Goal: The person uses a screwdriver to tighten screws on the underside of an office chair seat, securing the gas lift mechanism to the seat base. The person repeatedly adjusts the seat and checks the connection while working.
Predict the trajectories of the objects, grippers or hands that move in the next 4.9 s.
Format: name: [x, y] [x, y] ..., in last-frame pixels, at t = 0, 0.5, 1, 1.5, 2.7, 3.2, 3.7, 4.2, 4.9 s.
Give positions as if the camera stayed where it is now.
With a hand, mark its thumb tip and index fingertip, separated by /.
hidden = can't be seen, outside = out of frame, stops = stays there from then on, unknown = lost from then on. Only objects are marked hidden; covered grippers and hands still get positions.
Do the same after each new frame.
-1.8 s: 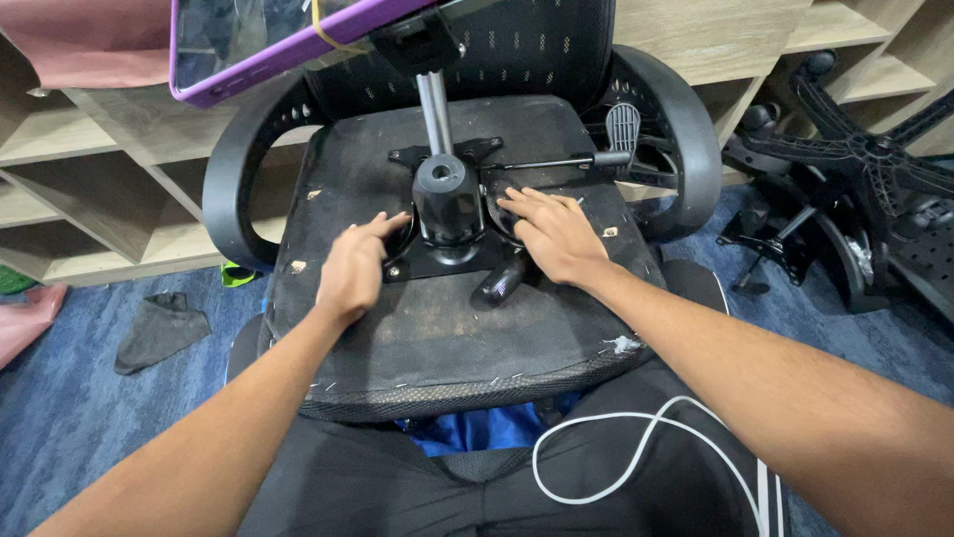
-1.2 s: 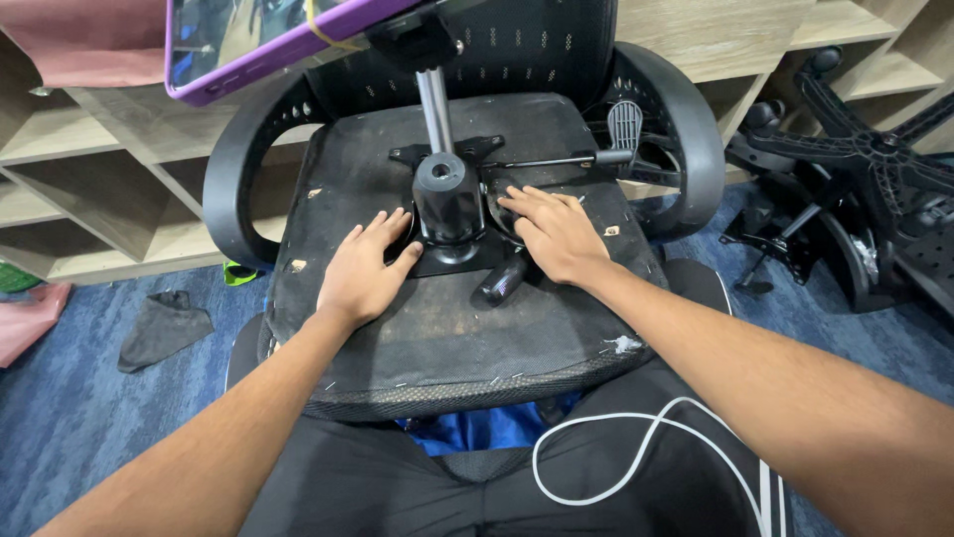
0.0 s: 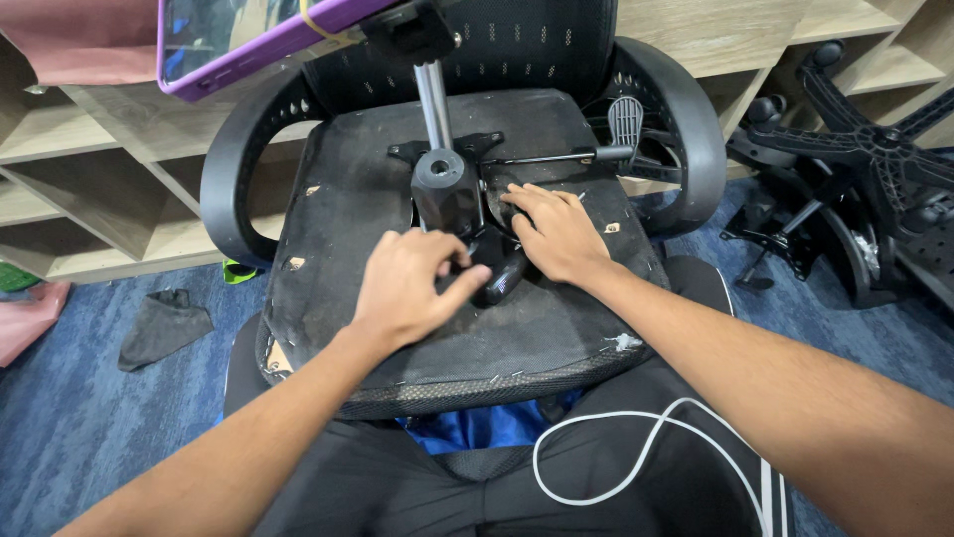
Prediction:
black-handled screwdriver: [510, 273] [497, 262] [496, 242] [580, 171] [583, 190] [585, 185] [584, 188] stops
left hand: [485, 276]/[460, 269] [504, 279]/[497, 239] [503, 259]/[489, 218] [455, 248]/[435, 268] [465, 243]/[401, 197] [466, 246]/[427, 211] [468, 239]/[435, 196] [462, 242]/[432, 214] [465, 237]/[433, 203]
right hand: [518, 219]/[509, 198] [526, 221]/[517, 190] [510, 254]/[509, 211] [566, 181]/[607, 140] [634, 173]/[646, 166] [637, 180]/[651, 159] [629, 172]/[640, 169] [627, 162]/[639, 164] [621, 163]/[635, 170]

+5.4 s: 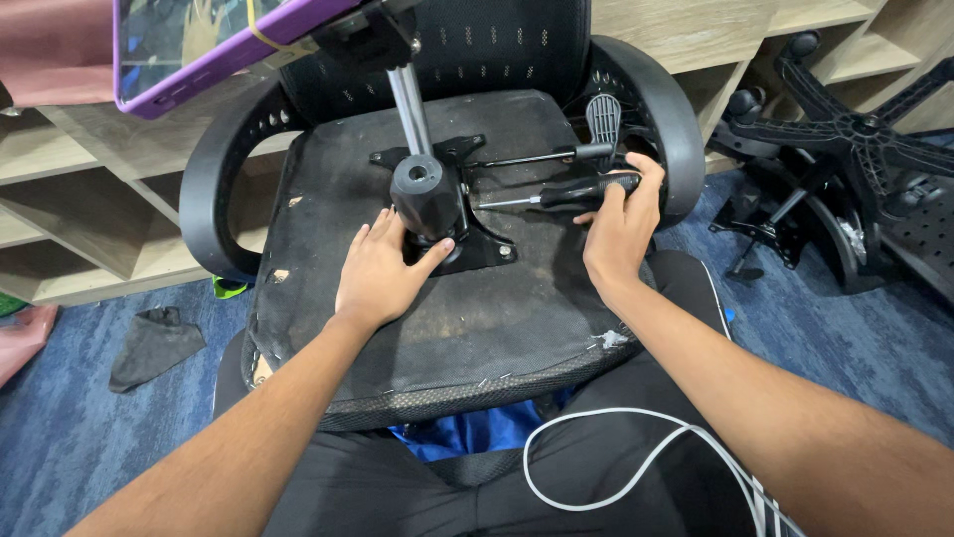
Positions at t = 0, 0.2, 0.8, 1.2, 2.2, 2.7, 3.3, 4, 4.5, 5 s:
right hand: [616, 183]/[625, 155] [609, 171]/[616, 167] [612, 173]/[613, 177] [606, 172]/[609, 168] [619, 183]/[612, 175] [612, 178]/[609, 175] stops

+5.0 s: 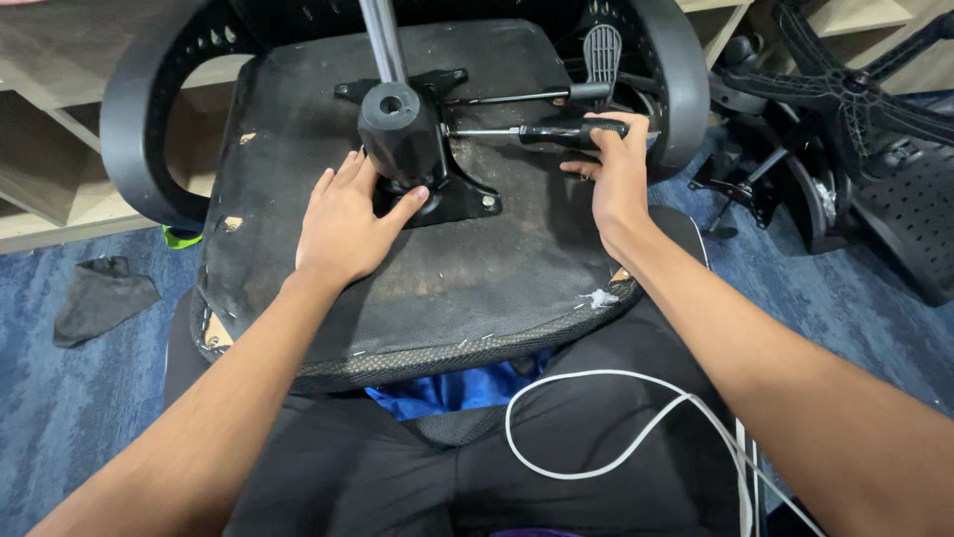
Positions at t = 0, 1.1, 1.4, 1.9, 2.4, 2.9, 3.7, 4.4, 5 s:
black-handled screwdriver: [544, 134] [542, 130] [540, 129] [543, 129] [546, 131] [542, 126] [536, 162] [480, 154] [477, 152]
left hand: [421, 193]/[393, 158] [419, 191]/[391, 157] [416, 193]/[390, 163] [421, 190]/[391, 156] [421, 189]/[390, 152] [391, 196]/[373, 147] [422, 211]/[347, 153] [428, 223]/[357, 176] [429, 226]/[353, 177]
right hand: [601, 123]/[600, 113] [598, 128]/[596, 113] [591, 111]/[591, 114] [597, 110]/[597, 114] [597, 122]/[610, 117] [591, 112]/[606, 108] [532, 174]/[556, 154] [479, 166]/[497, 155] [479, 165]/[495, 166]

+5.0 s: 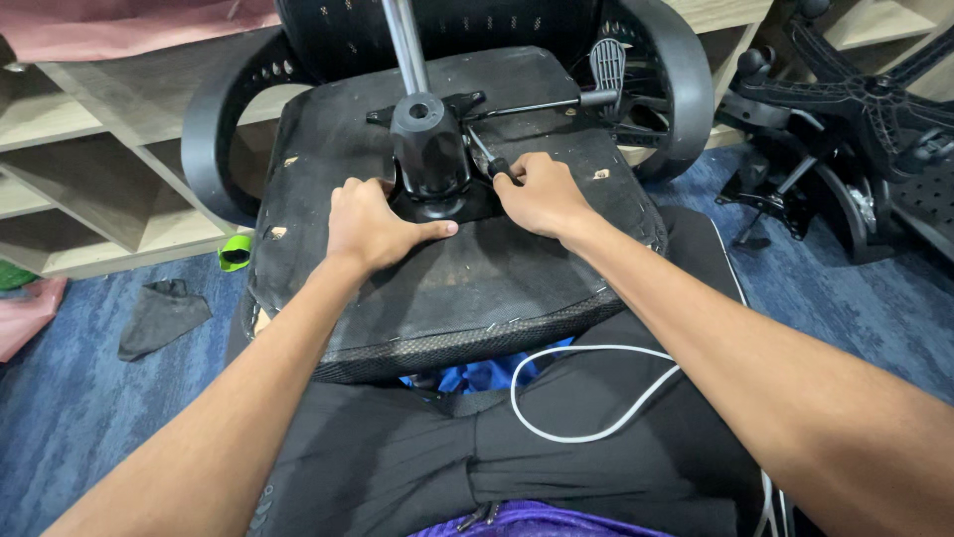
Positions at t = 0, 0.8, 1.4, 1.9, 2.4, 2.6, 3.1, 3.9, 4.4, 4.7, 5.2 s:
black-handled screwdriver: [496, 167] [520, 152] [608, 144] [616, 147] [614, 142] [614, 136] [619, 145] [628, 147] [631, 137] [613, 121] [573, 130]
black office chair seat with mesh backrest: [446, 186] [446, 186] [446, 190] [445, 189] [440, 180] [436, 178] [436, 178] [434, 175] [430, 170] [428, 174] [436, 176]
left hand: [452, 233]/[384, 192] [417, 207]/[386, 185] [312, 218]/[254, 246] [307, 215]/[272, 234] [300, 209]/[271, 226] [291, 208]/[280, 225] [279, 214]/[267, 233] [268, 219]/[257, 245] [278, 206]/[249, 159] [365, 193]/[348, 167] [457, 180]/[389, 114]
right hand: [497, 177]/[513, 180] [530, 168]/[544, 171] [592, 169]/[608, 136] [582, 172]/[604, 183] [579, 164]/[600, 186] [582, 160]/[616, 162] [590, 169]/[634, 169] [603, 169]/[651, 159] [606, 163]/[634, 152] [622, 154]/[635, 126] [577, 152]/[583, 112]

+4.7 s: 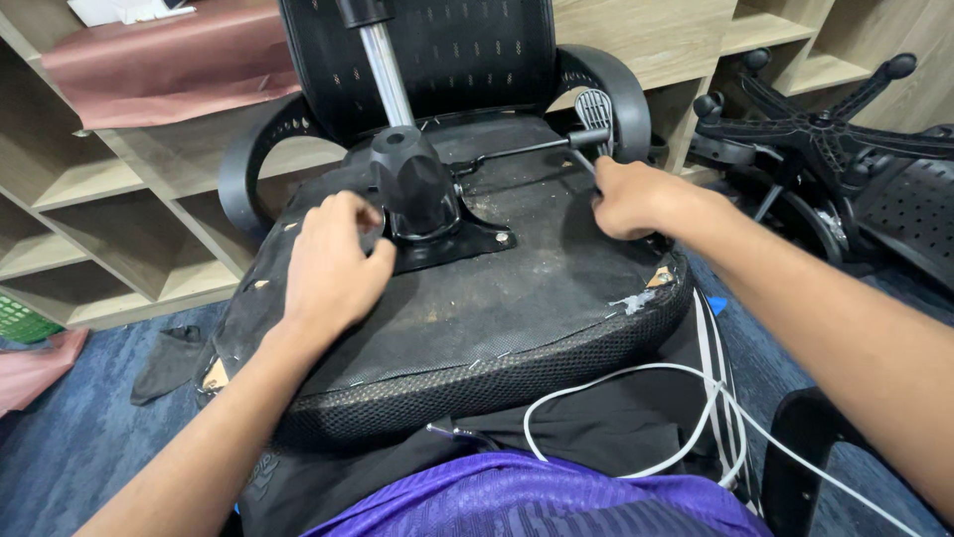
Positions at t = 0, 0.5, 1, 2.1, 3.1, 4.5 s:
black-handled screwdriver: [596, 179] [557, 183] [529, 218] [563, 168] [560, 158] [555, 156]
left hand: [382, 246]/[368, 224] [461, 230]/[403, 181] [459, 213]/[422, 183] [456, 223]/[406, 170] [462, 237]/[408, 178] [453, 230]/[418, 193]
right hand: [607, 206]/[617, 182] [561, 200]/[565, 169] [544, 236]/[544, 195] [581, 116]/[601, 126] [587, 105]/[599, 121] [578, 105]/[592, 118]

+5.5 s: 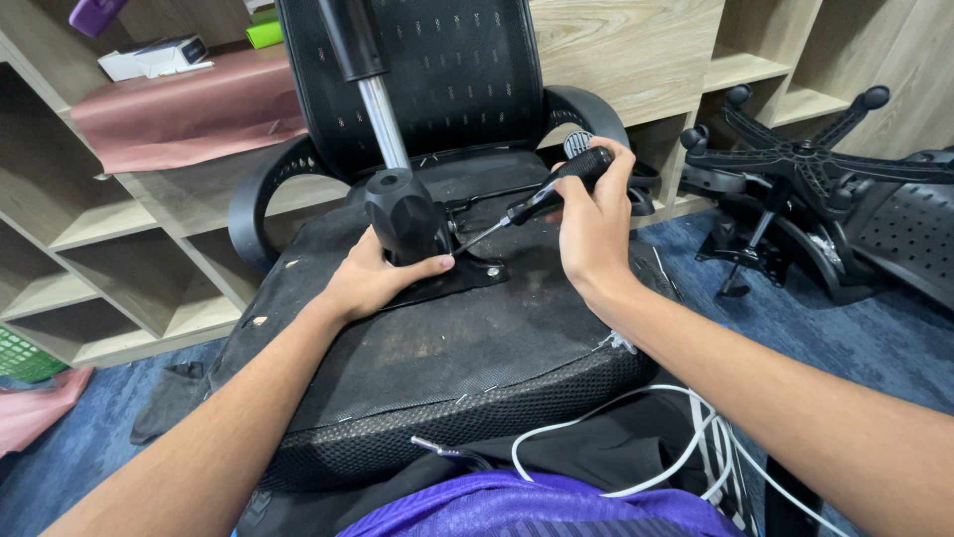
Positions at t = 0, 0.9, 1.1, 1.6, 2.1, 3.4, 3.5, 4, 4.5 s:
black-handled screwdriver: [543, 195] [506, 166] [506, 160] [515, 166] [519, 171] [515, 161] [515, 160] [514, 175] [522, 171]
right hand: [563, 172]/[587, 141] [503, 120]/[536, 80] [504, 129]/[557, 68] [517, 136]/[561, 92] [523, 136]/[557, 105] [505, 142]/[542, 92] [504, 140]/[540, 90] [520, 126]/[557, 91] [542, 142]/[573, 87]

